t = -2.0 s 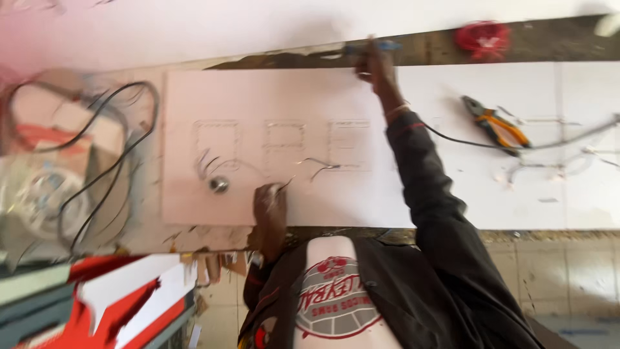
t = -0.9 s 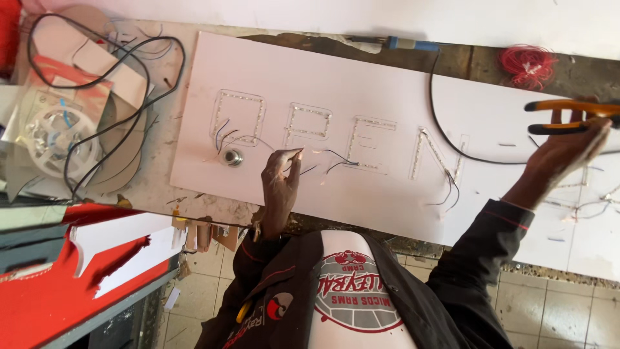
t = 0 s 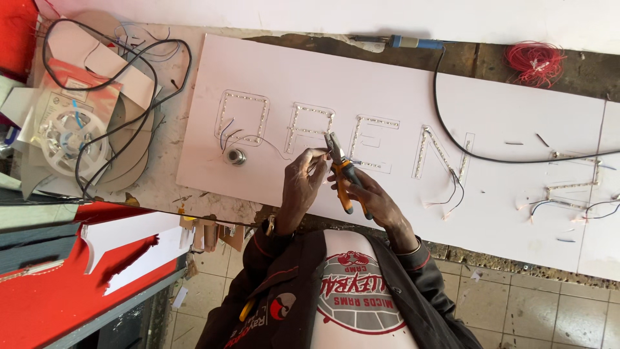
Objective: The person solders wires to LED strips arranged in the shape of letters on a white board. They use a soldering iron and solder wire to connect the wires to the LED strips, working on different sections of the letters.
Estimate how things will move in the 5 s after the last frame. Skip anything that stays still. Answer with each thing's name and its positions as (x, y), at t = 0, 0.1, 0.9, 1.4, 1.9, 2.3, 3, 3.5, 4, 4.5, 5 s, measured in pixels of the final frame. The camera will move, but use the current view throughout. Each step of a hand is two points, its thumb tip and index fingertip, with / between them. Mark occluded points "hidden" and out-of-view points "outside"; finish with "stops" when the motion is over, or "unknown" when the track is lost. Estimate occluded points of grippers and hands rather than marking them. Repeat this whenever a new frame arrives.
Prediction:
orange and black pliers: (345, 174) (346, 176) (347, 180) (357, 164) (372, 172) (345, 182) (344, 181) (343, 178) (402, 156) (408, 158) (408, 158)
short dark wire: (320, 157) (322, 158) (322, 164) (311, 167) (268, 164) stops
short dark wire: hidden hidden hidden hidden (307, 168) (319, 167) (320, 170) (321, 171) (301, 176) (288, 168) (311, 179)
left hand: (326, 158)/(329, 155) (327, 160)/(329, 157) (328, 165)/(329, 164) (316, 168)/(319, 166) (310, 170)/(306, 168) (324, 168)/(322, 166) (325, 173)/(326, 170) (325, 174)/(325, 172) (305, 176)/(303, 175) (291, 169)/(289, 168) (315, 176)/(311, 176)
right hand: (341, 180)/(334, 175) (342, 180)/(335, 178) (337, 187)/(342, 187) (350, 177)/(356, 182) (361, 188)/(361, 166) (342, 194)/(337, 184) (343, 192)/(339, 185) (340, 193)/(338, 184) (398, 176)/(413, 154) (404, 93)/(405, 96) (428, 33)/(412, 44)

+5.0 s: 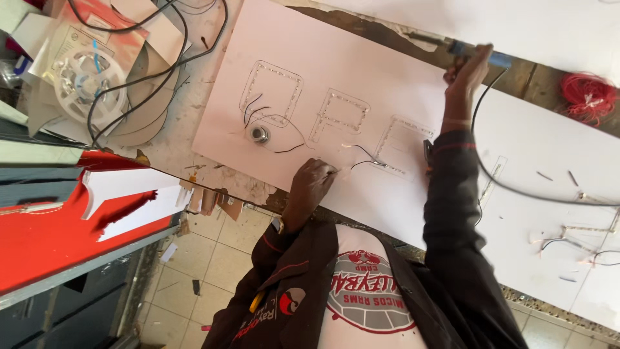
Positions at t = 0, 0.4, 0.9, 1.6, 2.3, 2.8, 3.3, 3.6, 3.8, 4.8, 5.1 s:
blue soldering iron: (462, 50) (379, 97) (385, 107) (388, 84) (380, 93) (372, 97) (366, 99) stops
short dark wire: (290, 149) (290, 149) (293, 154) (279, 143) (325, 166) stops
short dark wire: (331, 172) (322, 159) (316, 161) stops
left hand: (340, 172)/(334, 170) (324, 160)/(321, 158) (299, 150)/(296, 151) (293, 142)/(292, 139) (307, 146)/(303, 143) (312, 129)/(309, 131) stops
right hand: (489, 41)/(468, 49) (388, 81)/(384, 95) (386, 90)/(384, 100) (390, 73)/(391, 84) (382, 79)/(384, 92) (375, 79)/(374, 88) (370, 85)/(371, 94) stops

